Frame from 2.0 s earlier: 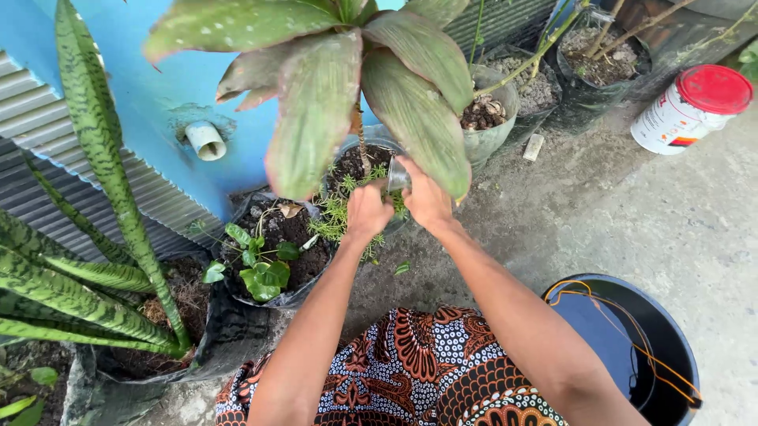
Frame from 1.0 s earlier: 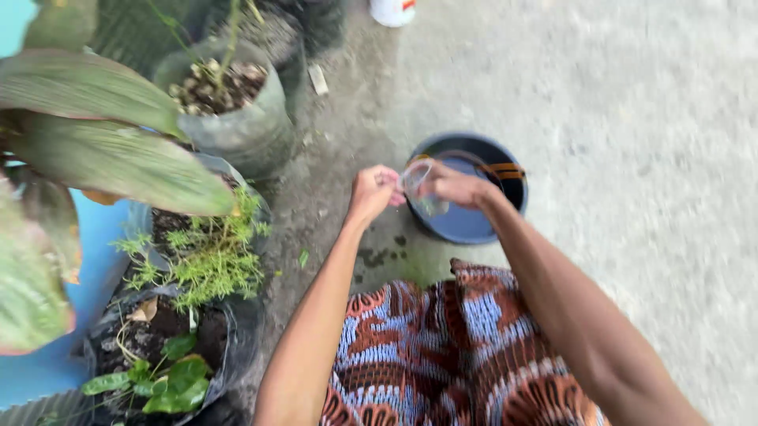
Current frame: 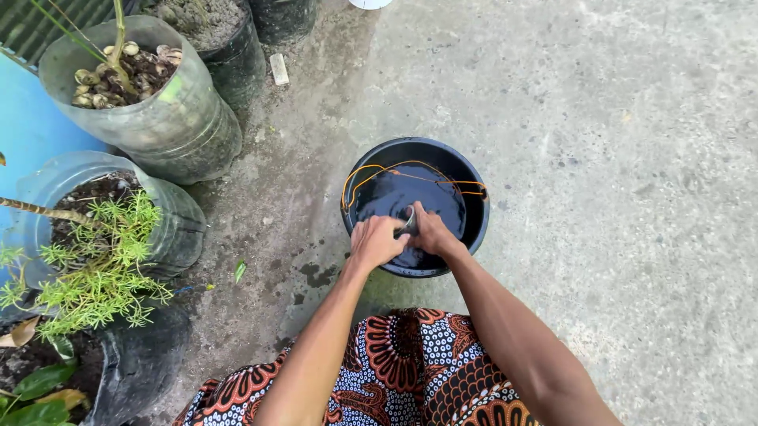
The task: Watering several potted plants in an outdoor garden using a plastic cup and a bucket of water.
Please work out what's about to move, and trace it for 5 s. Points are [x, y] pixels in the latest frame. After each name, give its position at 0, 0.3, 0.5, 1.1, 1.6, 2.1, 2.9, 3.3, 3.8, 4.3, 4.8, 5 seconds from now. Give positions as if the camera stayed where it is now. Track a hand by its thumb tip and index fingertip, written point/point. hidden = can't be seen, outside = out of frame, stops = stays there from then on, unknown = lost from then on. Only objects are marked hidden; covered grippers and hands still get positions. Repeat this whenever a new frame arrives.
clear plastic cup: [410, 221] [408, 225] [406, 226] [403, 234] [394, 211] [370, 190] hidden hidden hidden hidden hidden hidden
left hand: [407, 237]/[404, 226] [399, 236]/[391, 237] [393, 241]/[385, 241] [399, 242]/[390, 230] [402, 234]/[372, 188] [375, 219]/[351, 175] outside unknown
right hand: [408, 243]/[413, 207] [407, 249]/[412, 223] [412, 248]/[415, 216] [401, 228]/[401, 235] [402, 220]/[400, 214] [386, 192]/[376, 196] unknown

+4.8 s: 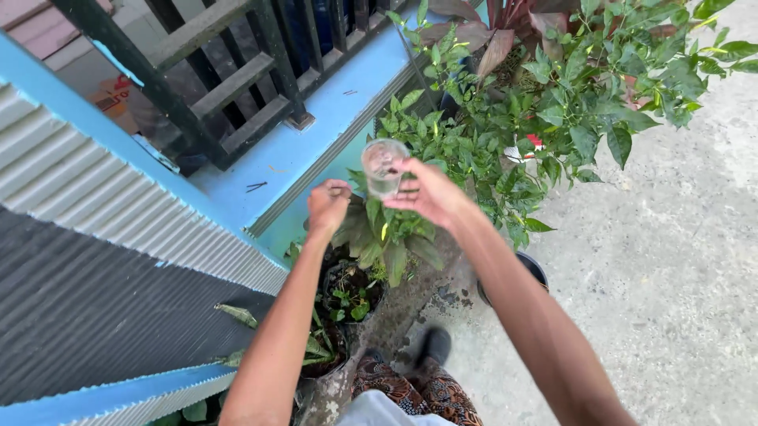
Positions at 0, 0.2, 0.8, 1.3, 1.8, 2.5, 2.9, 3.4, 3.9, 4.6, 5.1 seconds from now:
clear plastic cup: [385, 167] [401, 148] [401, 157] [408, 158] [417, 145] [410, 140] [398, 157] [403, 159] [400, 165] [412, 168] [402, 190]
left hand: [347, 189]/[346, 186] [371, 182]/[363, 174] [391, 197]/[380, 187] [369, 195]/[367, 194] [391, 177]/[394, 182] [455, 231]/[453, 234] [496, 224]/[492, 211] [496, 237]/[492, 226] [393, 211]/[385, 221] [380, 226]/[373, 229] [373, 236]/[373, 235]
right hand: [393, 164]/[389, 166] [410, 144]/[406, 148] [406, 153]/[407, 155] [413, 154]/[430, 155] [423, 141]/[425, 145] [415, 136]/[423, 139] [404, 159]/[402, 159] [410, 154]/[406, 160] [405, 162]/[414, 158] [415, 165]/[418, 161] [408, 188]/[407, 184]

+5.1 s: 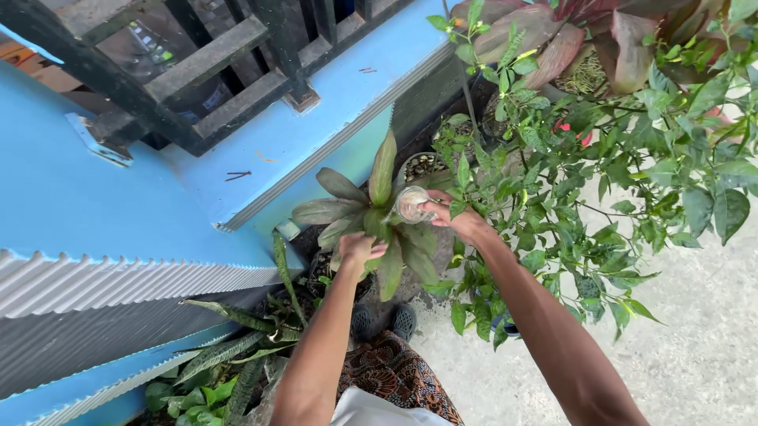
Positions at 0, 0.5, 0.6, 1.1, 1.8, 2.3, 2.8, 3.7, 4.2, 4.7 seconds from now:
left hand: [373, 239]/[372, 237] [377, 238]/[369, 230] [375, 241]/[369, 233] [379, 234]/[374, 228] [356, 239]/[352, 235] [373, 226]/[379, 225] [373, 234]/[360, 232] [353, 251]/[355, 251] [372, 231]/[362, 231] [392, 247]/[375, 240]
right hand: [420, 207]/[420, 196] [410, 211]/[412, 197] [410, 211]/[412, 198] [412, 213]/[414, 197] [414, 212]/[416, 199] [407, 212]/[407, 195] [406, 212]/[410, 194] [412, 206]/[418, 189] [417, 215]/[421, 196] [411, 208]/[418, 191]

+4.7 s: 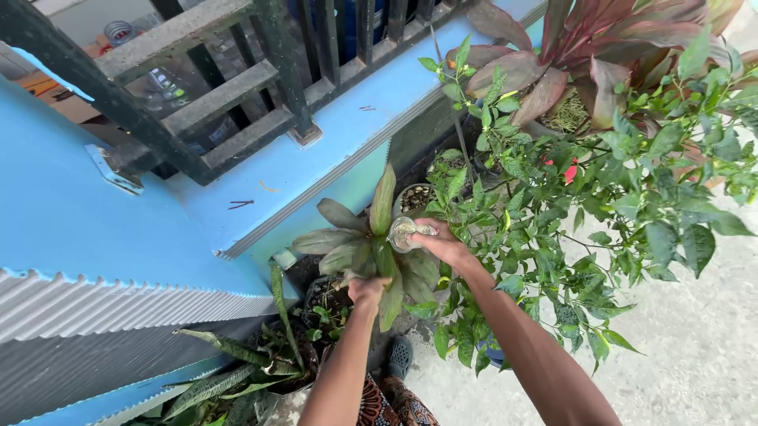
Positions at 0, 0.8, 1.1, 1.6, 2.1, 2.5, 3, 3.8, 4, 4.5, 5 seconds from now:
clear plastic cup: [405, 234] [403, 234] [400, 236] [398, 235] [407, 228] [408, 223] [403, 224] [382, 225] [381, 225] [390, 223] [410, 228]
left hand: [390, 278]/[373, 271] [360, 262]/[363, 264] [367, 254]/[364, 254] [363, 256]/[360, 249] [346, 270]/[344, 261] [373, 285]/[378, 277] [395, 294]/[399, 274] [391, 292]/[392, 294] [391, 291]/[392, 295] [393, 293]/[397, 292] [361, 286]/[363, 274]
right hand: [408, 239]/[415, 223] [408, 238]/[414, 222] [404, 239]/[408, 223] [402, 239]/[407, 223] [412, 232]/[422, 215] [412, 229]/[421, 216] [405, 230]/[418, 213] [383, 232]/[394, 212] [381, 231]/[394, 212] [391, 230]/[401, 216] [432, 221]/[424, 214]

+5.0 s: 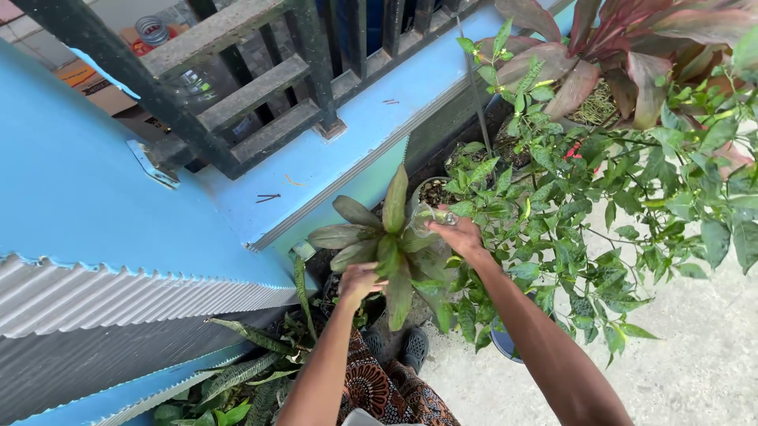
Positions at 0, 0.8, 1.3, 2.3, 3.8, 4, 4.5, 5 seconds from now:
left hand: [376, 277]/[378, 264] [335, 270]/[335, 263] [323, 278]/[318, 274] [345, 260]/[345, 251] [380, 266]/[381, 253] [357, 273]/[359, 261] [359, 267]/[364, 255] [377, 258]/[381, 255]
right hand: [449, 214]/[441, 206] [430, 220]/[439, 211] [437, 211]/[437, 207] [418, 225]/[431, 205] [429, 211]/[434, 203] [452, 209]/[442, 198] stops

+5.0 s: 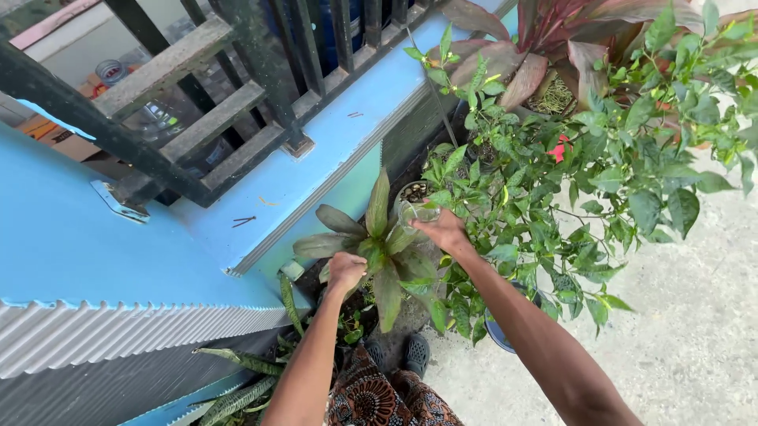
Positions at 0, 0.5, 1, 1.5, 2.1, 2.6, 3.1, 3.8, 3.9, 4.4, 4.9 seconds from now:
clear plastic cup: [416, 214] [413, 209] [411, 205] [408, 204] [401, 201] [395, 198] [398, 196] [395, 195] [395, 196] [412, 203] [402, 198]
left hand: [362, 265]/[366, 261] [360, 268]/[366, 262] [389, 221]/[392, 214] [394, 220]/[397, 214] [381, 213]/[374, 222] [378, 209]/[367, 222] [386, 216]/[385, 213] [372, 217]/[381, 214] [381, 214]/[385, 214] [410, 221]/[399, 229] [401, 218]/[394, 225]
right hand: [433, 206]/[422, 198] [423, 198]/[420, 190] [408, 217]/[420, 188] [406, 216]/[415, 185] [398, 213]/[410, 180] [393, 212]/[404, 184] [399, 214]/[403, 179] [390, 212]/[401, 178] [391, 212]/[402, 177] [415, 219]/[426, 181] [401, 219]/[411, 175]

